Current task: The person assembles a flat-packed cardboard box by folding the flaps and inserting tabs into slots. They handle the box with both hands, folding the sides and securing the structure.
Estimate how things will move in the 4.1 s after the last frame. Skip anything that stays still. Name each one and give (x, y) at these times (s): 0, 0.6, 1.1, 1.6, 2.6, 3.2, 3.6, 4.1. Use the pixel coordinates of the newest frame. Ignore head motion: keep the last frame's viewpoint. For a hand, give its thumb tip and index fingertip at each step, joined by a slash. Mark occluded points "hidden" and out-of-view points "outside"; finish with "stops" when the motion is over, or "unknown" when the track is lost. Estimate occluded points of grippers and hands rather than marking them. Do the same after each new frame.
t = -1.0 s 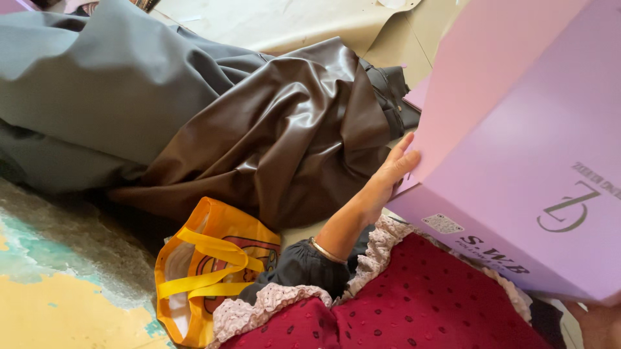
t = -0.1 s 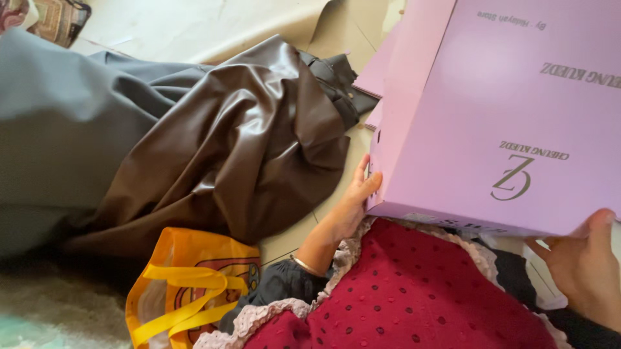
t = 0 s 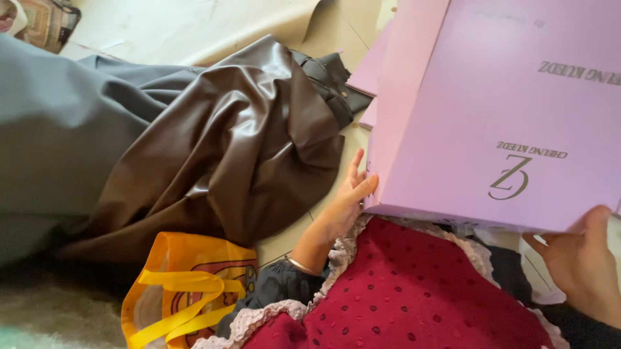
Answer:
lilac cardboard shoe box: (500, 121) (441, 108) (435, 123) (553, 87) (494, 174) (513, 182) (514, 181) (507, 178)
left hand: (373, 175)/(362, 152) (301, 137)/(337, 132) (315, 106)/(334, 105) (481, 169)/(441, 68) (378, 162)/(386, 126) (384, 158)/(371, 99) (378, 126)/(390, 118) (405, 119)/(397, 104)
right hand: (609, 205)/(561, 192) (556, 232)/(570, 198) (532, 192)/(500, 194) (549, 176)/(560, 140) outside outside (603, 163)/(608, 158) (595, 170)/(607, 166)

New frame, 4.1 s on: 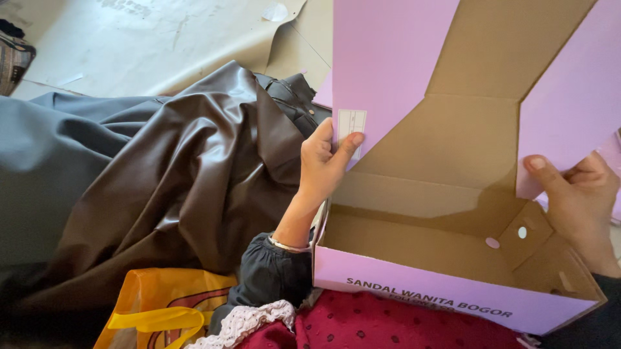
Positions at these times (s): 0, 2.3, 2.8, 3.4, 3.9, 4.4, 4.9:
lilac cardboard shoe box: (461, 179) (423, 145) (440, 163) (444, 180) (448, 207) (453, 130) (450, 138)
left hand: (363, 134)/(354, 121) (347, 143)/(353, 130) (345, 168)/(352, 142) (349, 157)/(359, 146) (337, 155)/(348, 129) (333, 139)/(353, 134) (311, 158)/(326, 138)

